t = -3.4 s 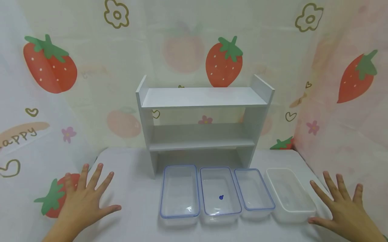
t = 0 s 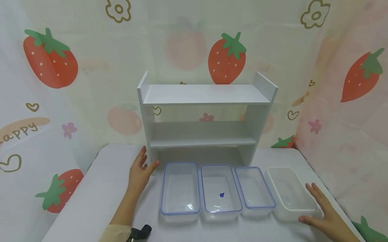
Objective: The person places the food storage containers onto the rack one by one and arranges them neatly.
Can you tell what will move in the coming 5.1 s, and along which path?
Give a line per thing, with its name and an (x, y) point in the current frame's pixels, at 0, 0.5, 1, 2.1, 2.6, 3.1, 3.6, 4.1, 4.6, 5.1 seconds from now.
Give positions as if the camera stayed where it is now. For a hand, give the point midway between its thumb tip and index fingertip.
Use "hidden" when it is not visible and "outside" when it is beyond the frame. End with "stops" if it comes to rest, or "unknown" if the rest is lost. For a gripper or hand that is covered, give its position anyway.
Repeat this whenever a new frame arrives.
translucent container with white lid: (290, 193) (290, 193) (289, 193) (292, 189) (295, 184) (295, 179) (290, 175) (286, 167) (279, 158) (271, 150)
right hand: (292, 194) (289, 196) (287, 195) (292, 190) (295, 186) (296, 183) (292, 179) (289, 171) (283, 164) (274, 154)

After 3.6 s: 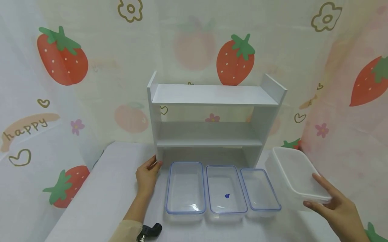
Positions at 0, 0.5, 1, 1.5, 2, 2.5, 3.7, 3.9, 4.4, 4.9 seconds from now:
translucent container with white lid: (298, 178) (294, 170) (288, 160) (279, 152) (270, 141) (259, 130) (232, 102) (224, 98) (208, 89) (197, 84)
right hand: (300, 182) (297, 174) (291, 166) (282, 156) (273, 145) (264, 133) (236, 103) (228, 99) (210, 89) (199, 83)

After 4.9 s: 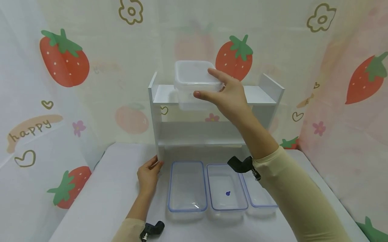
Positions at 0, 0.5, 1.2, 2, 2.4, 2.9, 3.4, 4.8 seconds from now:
translucent container with white lid: (197, 85) (190, 82) (180, 81) stops
right hand: (199, 84) (191, 81) (181, 80) (180, 81) (181, 81) (189, 84) (195, 94) (230, 142)

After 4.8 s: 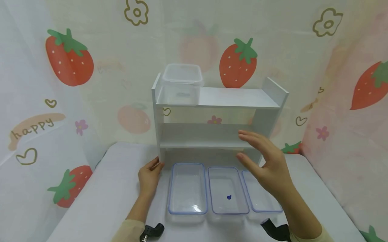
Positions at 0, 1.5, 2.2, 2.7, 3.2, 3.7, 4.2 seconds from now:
small clear container with blue-rimmed lid: (261, 195) (261, 195) (261, 195) (261, 195) (261, 195) (261, 195) (273, 192)
right hand: (233, 145) (262, 180) (261, 190) (262, 196) (260, 199) stops

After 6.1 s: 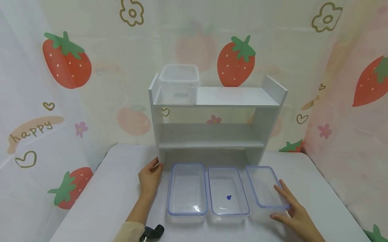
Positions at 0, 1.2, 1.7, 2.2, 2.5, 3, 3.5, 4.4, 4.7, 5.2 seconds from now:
small clear container with blue-rimmed lid: (266, 191) (270, 183) (270, 178) (271, 168) (272, 162) (273, 148) (272, 130) (268, 100) (265, 93) (259, 84)
right hand: (265, 195) (270, 187) (272, 183) (273, 174) (275, 167) (277, 152) (277, 134) (273, 104) (269, 96) (262, 88)

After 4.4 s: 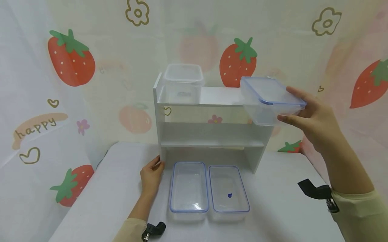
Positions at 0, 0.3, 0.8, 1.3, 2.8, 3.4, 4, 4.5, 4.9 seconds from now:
small clear container with blue-rimmed lid: (270, 100) (267, 94) (261, 85) (256, 85) (250, 87) stops
right hand: (274, 105) (270, 97) (264, 89) (258, 87) (251, 89) (251, 89) (256, 90) (263, 97) (265, 110)

